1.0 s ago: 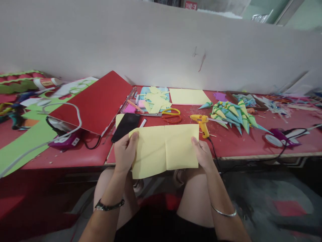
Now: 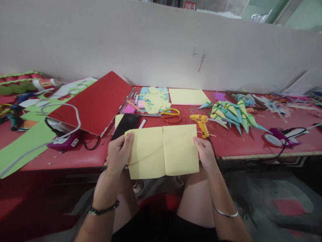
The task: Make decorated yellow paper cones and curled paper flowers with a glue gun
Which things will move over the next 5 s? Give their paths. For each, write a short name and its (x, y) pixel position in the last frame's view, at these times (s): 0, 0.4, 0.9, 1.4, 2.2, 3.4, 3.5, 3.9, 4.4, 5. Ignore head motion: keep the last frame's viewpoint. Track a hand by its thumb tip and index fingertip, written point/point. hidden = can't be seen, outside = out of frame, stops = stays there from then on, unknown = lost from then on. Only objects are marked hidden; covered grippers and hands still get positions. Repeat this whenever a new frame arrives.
flat yellow paper half-sheet: (146, 153) (148, 152) (141, 146) (148, 145) (154, 121) stops
creased yellow paper half-sheet: (181, 150) (181, 155) (178, 149) (185, 140) (186, 143) (171, 146) (172, 146) (172, 147) (169, 143) (169, 144)
left hand: (132, 135)/(125, 149) (136, 138)/(130, 151) (127, 133)/(123, 147) (145, 143)/(145, 150) (137, 122)/(132, 115) (162, 159)/(164, 144) (162, 159)/(164, 144) (163, 159)/(166, 143) (165, 153)/(164, 131) (166, 154)/(165, 133)
right hand: (194, 137)/(196, 150) (192, 136)/(195, 149) (186, 144)/(185, 141) (188, 140)/(185, 141) (191, 141)/(188, 143) (189, 147)/(177, 139) (186, 151)/(176, 147) (182, 151)/(180, 154) (174, 142)/(177, 146) (171, 140)/(175, 143)

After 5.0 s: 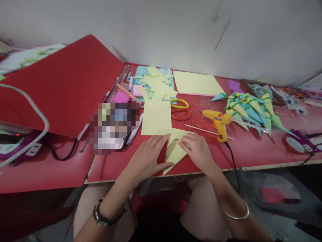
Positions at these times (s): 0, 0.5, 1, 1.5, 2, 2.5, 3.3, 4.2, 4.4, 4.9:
left hand: (173, 163)/(172, 135) (172, 163)/(171, 138) (172, 164)/(170, 137) (170, 169)/(173, 148) (169, 170)/(175, 147) (166, 173)/(172, 147) (109, 136)/(103, 121) stops
right hand: (179, 142)/(182, 146) (177, 141)/(182, 145) (179, 140)/(182, 145) (178, 141)/(181, 144) (178, 140)/(180, 144) (176, 177)/(165, 169) stops

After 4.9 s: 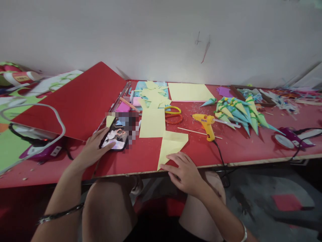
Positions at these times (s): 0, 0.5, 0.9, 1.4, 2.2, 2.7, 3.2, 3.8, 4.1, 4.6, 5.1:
creased yellow paper half-sheet: (171, 145) (171, 145) (172, 144) (172, 144) (171, 145) (168, 147) (168, 144) (174, 164) (173, 157) (173, 158) (174, 155)
left hand: (113, 139)/(109, 129) (119, 143)/(112, 130) (160, 174)/(168, 166) (155, 172)/(165, 165) (150, 175)/(162, 170) (151, 172)/(155, 171) (168, 163)/(169, 151) (165, 167)/(170, 173) (162, 167)/(167, 161) (161, 168)/(169, 162) (164, 165)/(170, 162)
right hand: (170, 172)/(159, 166) (170, 172)/(159, 166) (171, 171)/(163, 163) (170, 174)/(163, 162) (188, 151)/(188, 142) (187, 150)/(183, 136) (178, 153)/(174, 150) (186, 166)/(174, 158) (182, 164)/(174, 160) stops

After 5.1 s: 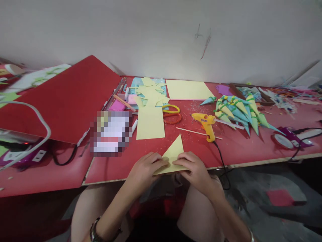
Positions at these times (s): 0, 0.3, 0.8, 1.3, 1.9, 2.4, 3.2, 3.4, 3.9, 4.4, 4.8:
left hand: (162, 169)/(168, 165) (165, 166)/(164, 167) (165, 162)/(157, 162) (160, 161)/(157, 156) (160, 168)/(171, 165) (141, 172)/(159, 167) (142, 169)/(156, 166) (141, 169)/(155, 166) (142, 171)/(155, 165) (155, 172)/(159, 165) (155, 161)/(158, 160)
right hand: (180, 167)/(172, 166) (175, 164)/(172, 166) (175, 160)/(177, 162) (175, 159)/(178, 161) (175, 158)/(177, 159) (177, 158)/(176, 151) (166, 175)/(161, 164) (176, 174)/(171, 162) (191, 173)/(182, 162) (185, 162)/(179, 147) (174, 155)/(166, 148)

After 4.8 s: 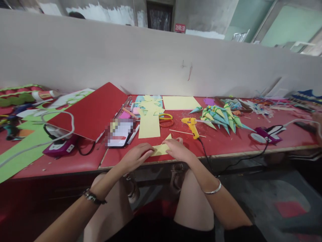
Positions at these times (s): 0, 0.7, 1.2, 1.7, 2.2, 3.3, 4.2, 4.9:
creased yellow paper half-sheet: (162, 148) (163, 146) (160, 142) (160, 150) (157, 154) (154, 144) (148, 140) (133, 132)
narrow yellow paper strip: hidden hidden hidden hidden hidden (160, 138) (159, 135) (172, 126)
left hand: (152, 150)/(154, 152) (155, 132)/(156, 132) (154, 130)/(154, 135) (158, 135)/(154, 142) (157, 137)/(148, 145) (147, 135)/(144, 143) (139, 132)/(138, 134) (143, 130)/(140, 143)
right hand: (167, 150)/(162, 145) (166, 139)/(158, 140) (168, 130)/(164, 129) (162, 134)/(165, 142) (159, 138)/(166, 147) (160, 138)/(158, 143) (161, 139)/(160, 144) (174, 130)/(174, 140)

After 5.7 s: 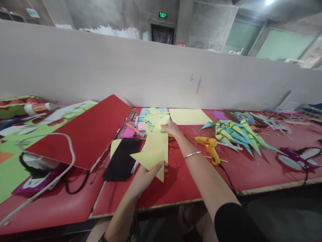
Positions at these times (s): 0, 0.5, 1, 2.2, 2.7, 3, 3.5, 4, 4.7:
creased yellow paper half-sheet: (150, 160) (155, 161) (175, 177) (173, 180) stops
left hand: (164, 161)/(166, 163) (167, 166)/(165, 161) (167, 177)/(164, 152) (163, 186)/(158, 197) (162, 182)/(155, 194) (164, 182)/(154, 194) (157, 189)/(165, 184) (152, 189)/(166, 183) (150, 188)/(165, 182)
right hand: (160, 123)/(161, 121) (166, 164)/(166, 140) (183, 168)/(176, 169) (184, 178)/(190, 189) (183, 174)/(189, 187) (183, 172)/(188, 184) (183, 173)/(186, 181) (167, 202)/(158, 193) (192, 196)/(186, 187)

